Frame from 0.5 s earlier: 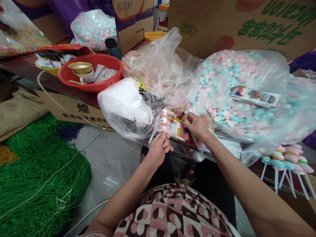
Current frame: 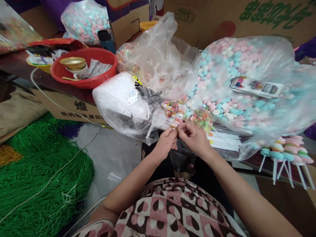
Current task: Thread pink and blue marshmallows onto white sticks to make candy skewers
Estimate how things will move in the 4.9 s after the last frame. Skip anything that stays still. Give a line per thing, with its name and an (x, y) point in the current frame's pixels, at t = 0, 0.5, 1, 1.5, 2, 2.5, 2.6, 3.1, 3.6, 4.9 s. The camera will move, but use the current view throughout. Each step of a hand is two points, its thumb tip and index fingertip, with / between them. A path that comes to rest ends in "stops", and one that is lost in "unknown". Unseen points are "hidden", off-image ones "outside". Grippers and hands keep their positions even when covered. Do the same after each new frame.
wrapped marshmallow skewer: (178, 118) (184, 119) (189, 123) (202, 128) (206, 129) (202, 127) (202, 126) (200, 132) (202, 136) (223, 135)
gold twist tie: (178, 126) (183, 131) (185, 132) (192, 137) (199, 142) (195, 138) hidden hidden hidden (223, 156)
right hand: (181, 128)/(180, 130) (187, 134)/(183, 132) (191, 135)/(189, 137) (194, 139)/(195, 141) (199, 140)/(197, 144) (198, 141)/(194, 141) (199, 141)/(194, 140) (203, 146)/(198, 148) (214, 142)/(207, 141) (226, 156)/(220, 157)

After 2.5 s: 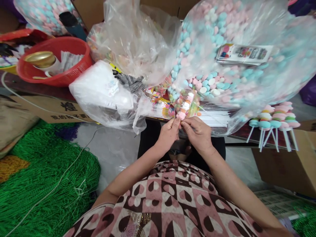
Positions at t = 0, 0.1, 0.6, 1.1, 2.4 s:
wrapped marshmallow skewer: (185, 108) (184, 108) (180, 114) (181, 117) (200, 113)
gold twist tie: (179, 120) hidden hidden hidden (203, 133)
left hand: (181, 117)/(180, 127) (182, 118)/(180, 128) (173, 105)/(186, 110) (171, 107)/(189, 126) (204, 106)/(208, 93)
right hand: (182, 123)/(179, 124) (183, 123)/(179, 123) (186, 127)/(182, 130) (192, 121)/(186, 122) (206, 133)/(201, 135)

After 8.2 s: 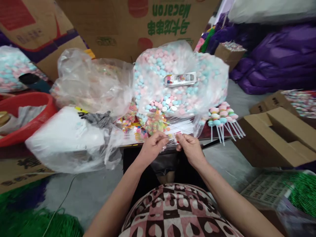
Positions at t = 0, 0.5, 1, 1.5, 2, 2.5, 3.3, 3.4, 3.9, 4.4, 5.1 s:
clear printed candy wrapper: (171, 139) (176, 135) (170, 130) (166, 130) (168, 138) (167, 141) (167, 145) (166, 144) (162, 135) (155, 132) (160, 137)
pink and blue marshmallow skewer: hidden (226, 115) (226, 115) (201, 133) (193, 140) (192, 148) (190, 149) (189, 148) (180, 151) (175, 143) (198, 122)
left hand: (168, 138)/(167, 142) (170, 137)/(171, 139) (165, 132)/(165, 132) (159, 134)/(160, 132) (161, 139)/(164, 138) (162, 139)/(165, 138) (163, 143)/(166, 142) (162, 143)/(165, 142) (159, 134)/(161, 133) (150, 127)/(152, 127) (153, 134)/(155, 135)
right hand: (176, 134)/(179, 144) (213, 126)/(208, 128) (226, 126)/(222, 129) (218, 143)/(211, 143) (216, 147)/(211, 146) (218, 153)/(212, 152) (214, 153)/(210, 152) (212, 154)/(208, 154) (199, 157)/(195, 161) (194, 154)/(190, 155) (195, 144)/(193, 143)

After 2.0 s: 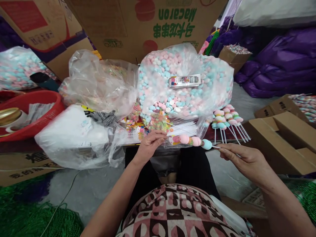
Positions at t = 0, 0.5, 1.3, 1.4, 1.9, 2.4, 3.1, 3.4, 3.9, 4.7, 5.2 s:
clear printed candy wrapper: (170, 139) (170, 141) (170, 145) (169, 145) (165, 135) (158, 132) (163, 138) (168, 141) (161, 138) (162, 139) (165, 145)
pink and blue marshmallow skewer: (196, 142) (195, 150) (193, 151) (192, 150) (183, 151) (178, 144) (202, 123) (177, 122) (184, 131) (184, 146) (180, 151)
left hand: (164, 139)/(167, 138) (165, 139)/(168, 138) (166, 143)/(168, 142) (165, 143)/(168, 143) (162, 134)/(165, 133) (154, 126)/(156, 127) (156, 134)/(158, 135) (163, 140)/(166, 140) (153, 136)/(156, 137) (157, 137)/(159, 137) (163, 140)/(164, 142)
right hand: (220, 149)/(214, 148) (221, 155)/(216, 154) (217, 155)/(212, 155) (215, 156)/(211, 156) (202, 159)/(198, 163) (197, 156)/(192, 156) (198, 145)/(196, 144) (178, 145)/(175, 147) (187, 152)/(184, 154) (204, 161)/(199, 157) (202, 161)/(197, 160)

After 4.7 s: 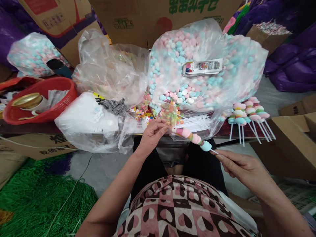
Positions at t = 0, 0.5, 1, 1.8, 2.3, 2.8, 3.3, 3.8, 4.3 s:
clear printed candy wrapper: (171, 130) (174, 136) (177, 126) (175, 125) (169, 123) (160, 114) (159, 121) (155, 119) (159, 124)
pink and blue marshmallow skewer: (196, 139) (191, 144) (190, 139) (181, 140) (177, 137) (169, 125) (168, 132) (168, 130) (166, 132)
left hand: (167, 128)/(168, 128) (173, 131)/(173, 133) (178, 124)/(174, 113) (183, 121)/(186, 125) (170, 122)/(176, 113) (171, 117)/(175, 120) (164, 116)/(169, 117) (166, 119)/(174, 121) (150, 110)/(154, 113)
right hand: (218, 157)/(210, 152) (214, 157)/(209, 154) (205, 155)/(198, 157) (191, 154)/(184, 160) (188, 153)/(181, 157) (186, 148)/(180, 145) (186, 151)/(180, 152) (187, 150)/(182, 148) (188, 149)/(185, 149)

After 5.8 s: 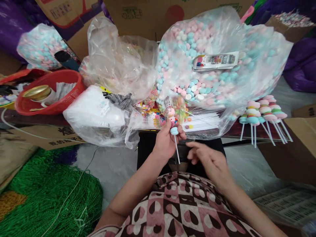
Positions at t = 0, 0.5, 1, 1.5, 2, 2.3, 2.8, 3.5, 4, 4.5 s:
clear printed candy wrapper: (170, 114) (185, 124) (187, 127) (196, 133) (187, 119) (187, 119) (184, 114) (184, 118) (188, 122) (187, 125)
pink and blue marshmallow skewer: (173, 123) (184, 135) (186, 136) (191, 137) (185, 127) (186, 128) (187, 123) (183, 127) (188, 131) (187, 131)
left hand: (172, 119)/(179, 122) (187, 133)/(190, 139) (191, 138)/(191, 141) (191, 140)/(190, 133) (181, 129)/(179, 129) (182, 131)/(179, 133) (186, 134)/(182, 131) (186, 136)/(187, 136) (193, 138)/(191, 137) (192, 141)/(189, 139)

